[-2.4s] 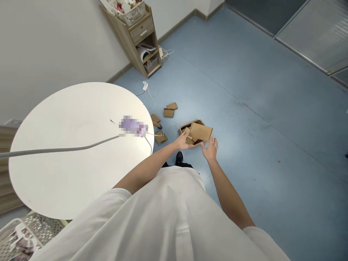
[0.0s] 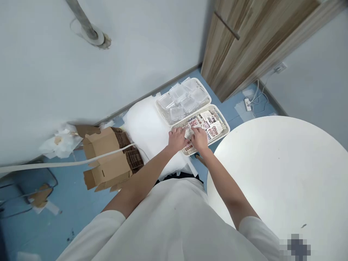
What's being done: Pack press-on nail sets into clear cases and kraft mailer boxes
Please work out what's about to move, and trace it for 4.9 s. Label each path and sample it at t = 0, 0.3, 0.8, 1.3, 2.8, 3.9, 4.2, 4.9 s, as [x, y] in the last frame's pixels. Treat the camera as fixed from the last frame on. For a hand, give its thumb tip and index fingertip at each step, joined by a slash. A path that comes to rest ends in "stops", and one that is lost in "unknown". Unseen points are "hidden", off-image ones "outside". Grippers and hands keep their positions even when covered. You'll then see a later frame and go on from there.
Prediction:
card of pink press-on nails: hidden hidden [186, 131] [190, 130] [241, 233] [266, 244] [266, 238] [235, 192]
left hand: [188, 140]/[186, 129] [188, 142]/[188, 132] [193, 146]/[191, 136] [191, 145]/[188, 134] [238, 223]/[233, 214] [261, 238]/[254, 230] [259, 231]/[253, 226] [229, 186]/[228, 183]
right hand: [193, 136]/[191, 129] [189, 135]/[187, 131] [192, 134]/[193, 130] [195, 131]/[195, 126] [230, 240]/[232, 230] [277, 249]/[273, 239] [276, 247]/[274, 234] [229, 196]/[240, 188]

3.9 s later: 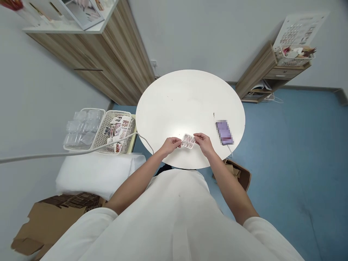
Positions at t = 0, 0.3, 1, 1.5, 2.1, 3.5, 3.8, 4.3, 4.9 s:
card of pink press-on nails: [188, 141] [186, 139] [160, 138] [151, 138] [150, 137] [145, 128] stops
left hand: [183, 142]/[183, 144] [181, 140]/[181, 142] [155, 139]/[157, 139] [150, 145]/[150, 138] [148, 147]/[150, 141] [142, 146]/[141, 139] [137, 158]/[137, 152] [120, 179]/[119, 171] [89, 175]/[86, 168]
right hand: [195, 137]/[194, 136] [194, 137]/[194, 134] [163, 144]/[163, 133] [154, 144]/[153, 136] [152, 148]/[154, 142] [152, 146]/[150, 137] [147, 155]/[143, 148] [123, 172]/[121, 171] [99, 164]/[100, 160]

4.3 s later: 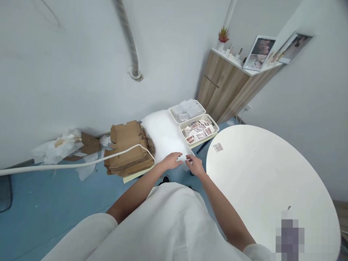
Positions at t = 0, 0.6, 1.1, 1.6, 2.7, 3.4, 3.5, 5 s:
clear hinged plastic case: hidden hidden [183, 115] [183, 116] [201, 149] [242, 185] [247, 187] [257, 190]
left hand: [183, 162]/[183, 155] [174, 140]/[174, 134] [177, 114]/[178, 117] [179, 115]/[180, 118] [199, 154]/[197, 154] [238, 181]/[235, 178] [241, 183]/[238, 180] [243, 192]/[251, 174]
right hand: [187, 160]/[185, 157] [183, 140]/[183, 137] [187, 119]/[186, 120] [185, 119]/[185, 119] [203, 154]/[206, 153] [248, 192]/[250, 187] [251, 196]/[252, 191] [260, 198]/[259, 197]

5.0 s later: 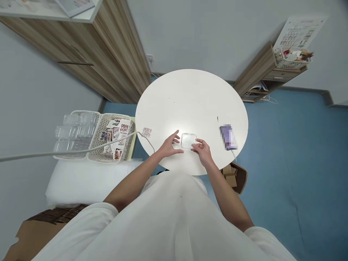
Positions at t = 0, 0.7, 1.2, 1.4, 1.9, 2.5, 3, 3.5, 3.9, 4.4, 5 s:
card of pink press-on nails: [147, 133] [147, 133] [147, 133] [147, 133] [147, 133] [147, 133] [147, 133] [147, 133] [147, 133] [150, 135] [179, 147]
clear hinged plastic case: [189, 141] [186, 145] [186, 146] [188, 147] [189, 150] [188, 149] [187, 144] [189, 139] stops
left hand: [184, 153]/[179, 131] [183, 154]/[183, 138] [183, 158]/[183, 140] [183, 157]/[182, 140] [183, 157]/[183, 153] [184, 156]/[184, 153] [184, 154]/[184, 148] [173, 148]/[171, 142] [147, 138]/[143, 127] [149, 140]/[148, 130] [174, 152]/[177, 141]
right hand: [194, 145]/[196, 141] [189, 155]/[190, 142] [192, 154]/[193, 144] [192, 154]/[193, 145] [198, 142]/[192, 144] [192, 157]/[194, 150] [192, 155]/[192, 148] [191, 148]/[194, 141] [153, 141]/[155, 131] [153, 141]/[155, 130] [181, 153]/[184, 141]

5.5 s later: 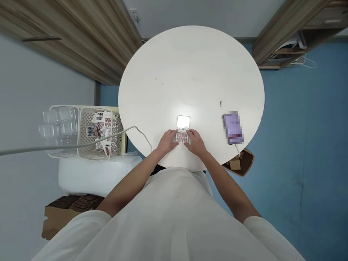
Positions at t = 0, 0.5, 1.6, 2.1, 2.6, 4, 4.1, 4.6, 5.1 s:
card of pink press-on nails: [182, 136] [182, 135] [180, 143] [166, 155] [163, 164] [161, 160] [162, 160] [164, 160] [167, 157]
clear hinged plastic case: [183, 130] [183, 130] [181, 139] [167, 151] [164, 158] [161, 158] [162, 159] [164, 159] [167, 157]
left hand: [178, 143]/[179, 131] [178, 143]/[179, 130] [176, 143]/[174, 137] [160, 154]/[162, 146] [157, 159]/[159, 151] [155, 155]/[159, 150] [154, 155]/[160, 150] [160, 161]/[164, 156] [164, 158]/[166, 152]
right hand: [185, 143]/[186, 131] [186, 142]/[186, 130] [187, 148]/[189, 135] [179, 156]/[185, 143] [172, 150]/[172, 141] [168, 163]/[174, 150] [168, 163]/[175, 150] [169, 163]/[177, 152] [171, 161]/[178, 150]

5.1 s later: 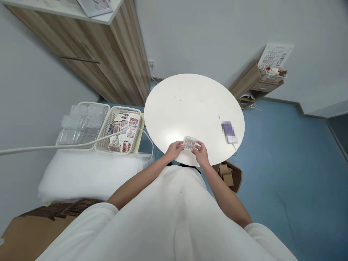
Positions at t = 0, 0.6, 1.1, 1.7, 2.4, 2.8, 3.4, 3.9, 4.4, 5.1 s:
card of pink press-on nails: [190, 144] [198, 141] [190, 141] [157, 131] [153, 123] stops
clear hinged plastic case: [190, 144] [198, 141] [190, 141] [157, 130] [153, 123] stops
left hand: [185, 147]/[185, 144] [194, 149]/[192, 137] [185, 148]/[183, 138] [157, 137]/[154, 129] [153, 131]/[150, 125] [153, 130]/[149, 123] [154, 141]/[150, 135] [137, 173]/[130, 170] [115, 196]/[110, 193] [110, 175]/[110, 172]
right hand: [193, 148]/[195, 141] [203, 148]/[203, 139] [194, 148]/[192, 139] [163, 136]/[160, 130] [157, 131]/[158, 124] [156, 131]/[157, 123] [164, 145]/[165, 134] [159, 167]/[154, 164] [133, 180]/[128, 173] [119, 172]/[115, 161]

